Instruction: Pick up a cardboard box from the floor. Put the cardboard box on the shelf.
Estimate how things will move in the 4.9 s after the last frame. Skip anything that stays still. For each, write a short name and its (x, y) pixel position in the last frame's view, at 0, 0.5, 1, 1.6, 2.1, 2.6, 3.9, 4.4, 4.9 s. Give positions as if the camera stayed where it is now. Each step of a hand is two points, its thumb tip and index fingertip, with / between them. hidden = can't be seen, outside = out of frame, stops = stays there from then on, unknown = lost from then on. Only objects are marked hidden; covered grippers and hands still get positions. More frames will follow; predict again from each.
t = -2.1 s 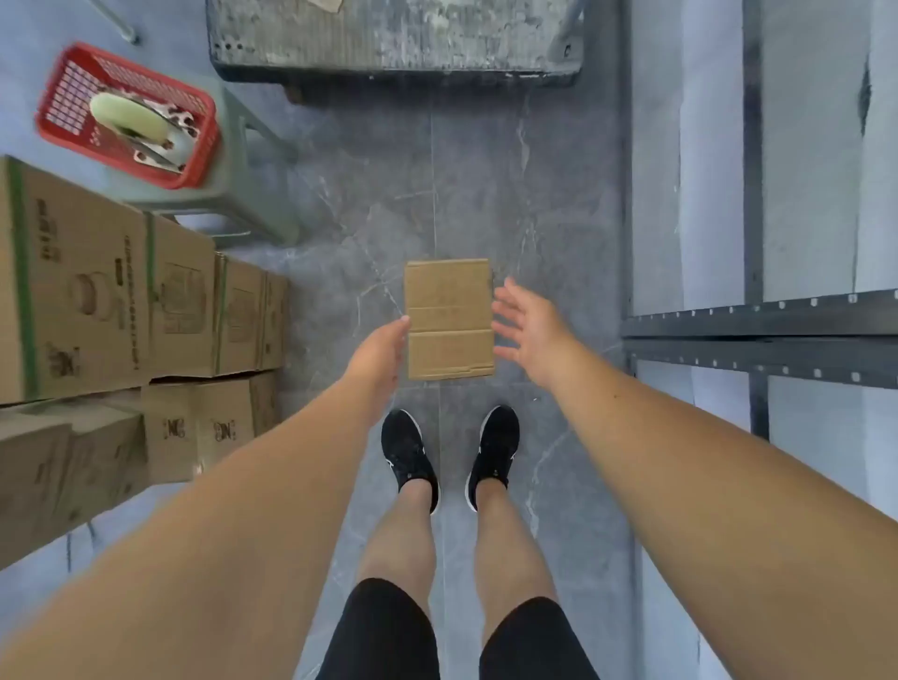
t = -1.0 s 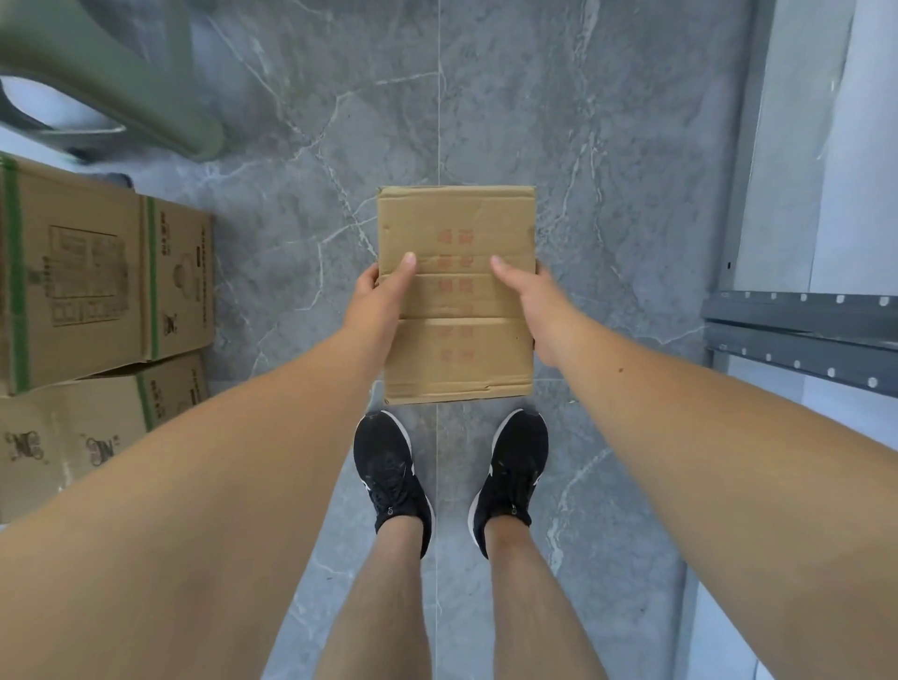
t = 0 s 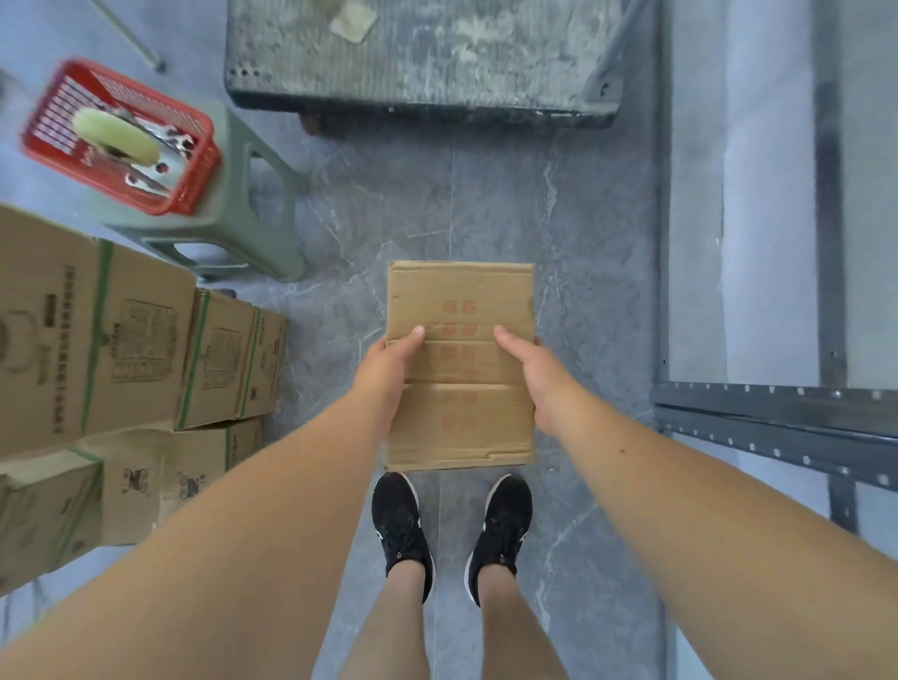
larger cardboard box labeled 7786: (460, 365) outside hidden hidden hidden hidden hidden hidden hidden

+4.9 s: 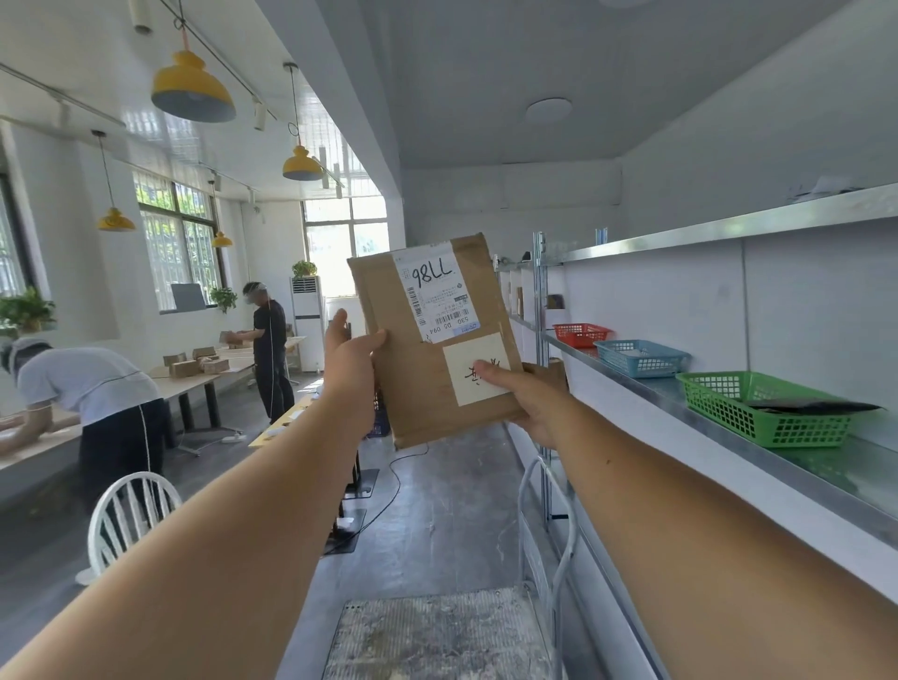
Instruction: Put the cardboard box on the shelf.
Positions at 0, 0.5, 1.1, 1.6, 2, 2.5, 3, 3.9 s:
larger cardboard box labeled 7786: (438, 339) (431, 347) (448, 341) (449, 315) (440, 323) (453, 326) (435, 343) (420, 367)
left hand: (384, 339)/(350, 313) (319, 267)/(349, 309) (341, 358)/(357, 343) (342, 367)/(355, 331) (306, 302)/(351, 312) (352, 371)/(353, 333) (360, 334)/(360, 328) (339, 339)/(392, 352)
right hand: (470, 369)/(476, 367) (476, 400)/(505, 354) (475, 365)/(479, 377) (481, 357)/(495, 344) (502, 335)/(516, 335) (496, 318)/(487, 320) (501, 322)/(467, 337) (494, 323)/(444, 342)

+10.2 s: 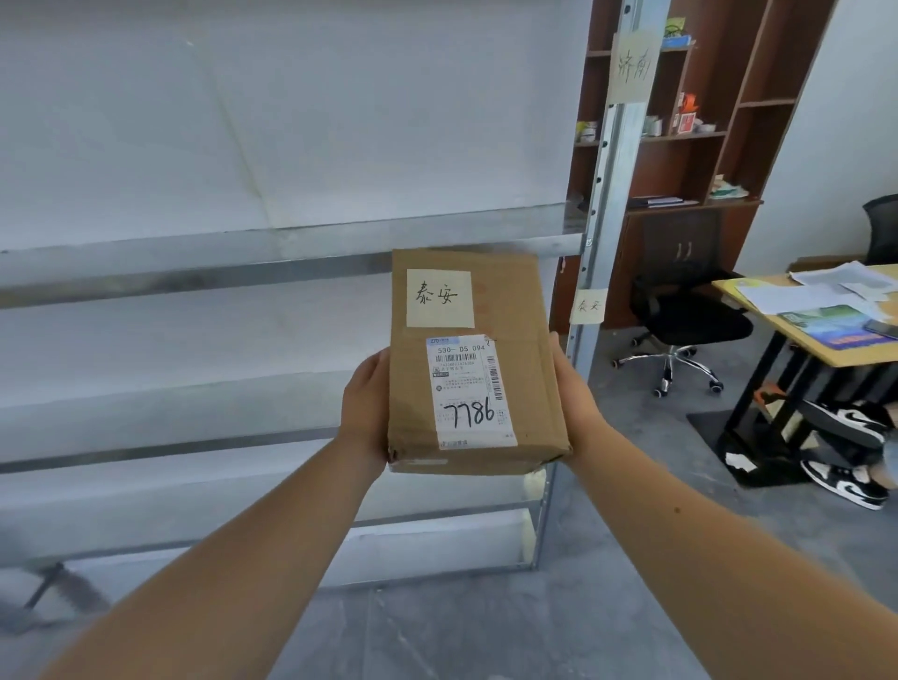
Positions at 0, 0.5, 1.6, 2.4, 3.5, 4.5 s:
larger cardboard box labeled 7786: (474, 360) (514, 403) (451, 372) (440, 363) (421, 339) (406, 335)
left hand: (399, 351)/(413, 354) (448, 401)/(456, 402) (419, 396)/(423, 396) (389, 377)/(408, 390) (414, 388)/(418, 374) (404, 367)/(405, 365)
right hand: (547, 329)/(503, 354) (572, 374)/(542, 392) (505, 364)/(477, 384) (480, 369)/(489, 380) (460, 381)/(429, 398) (462, 361)/(475, 354)

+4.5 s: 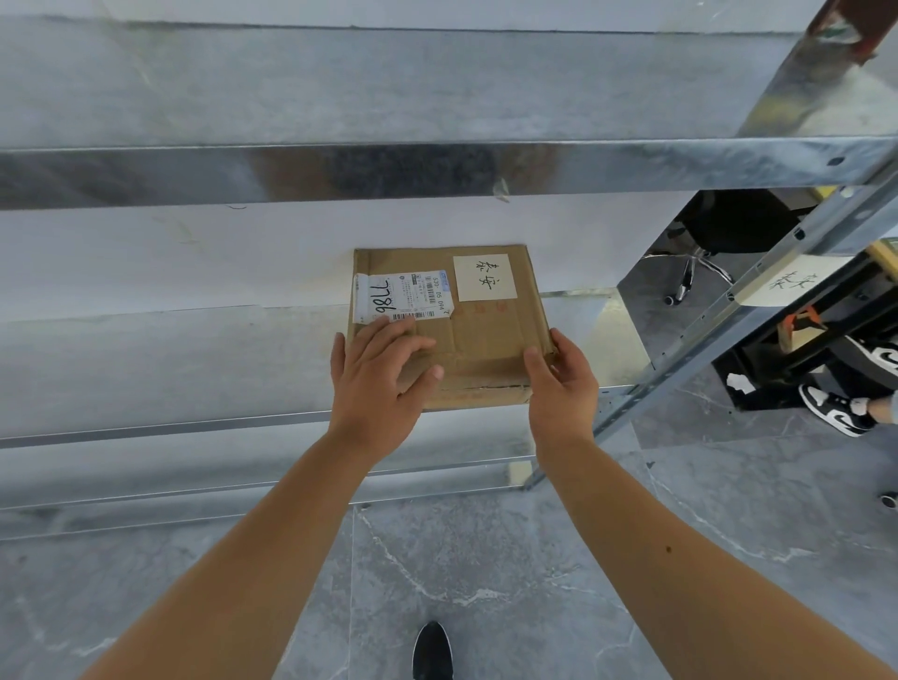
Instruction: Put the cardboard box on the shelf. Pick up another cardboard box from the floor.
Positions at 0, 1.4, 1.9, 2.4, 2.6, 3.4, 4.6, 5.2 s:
larger cardboard box labeled 7786: (449, 325) (439, 453) (439, 453) hidden hidden hidden hidden hidden
left hand: (434, 366)/(430, 346) outside outside outside unknown
right hand: (531, 349)/(547, 331) outside/(148, 627) outside outside outside outside outside outside

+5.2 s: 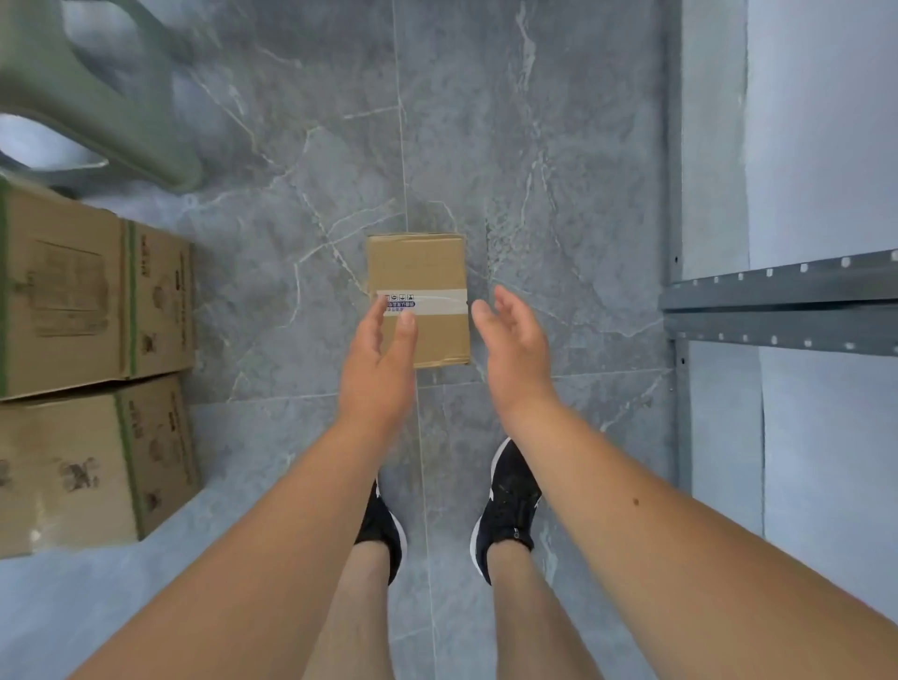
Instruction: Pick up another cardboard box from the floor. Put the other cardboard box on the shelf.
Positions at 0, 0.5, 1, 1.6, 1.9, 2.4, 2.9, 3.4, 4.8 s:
small cardboard box with white tape: (418, 300) (419, 302) (418, 304) (412, 178) hidden hidden hidden hidden hidden
left hand: (408, 308)/(383, 293) (386, 302)/(362, 297) (397, 297)/(378, 290) (327, 114)/(274, 95) unknown
right hand: (476, 300)/(494, 284) (441, 301)/(461, 286) (429, 308)/(457, 280) (442, 173)/(532, 97) unknown

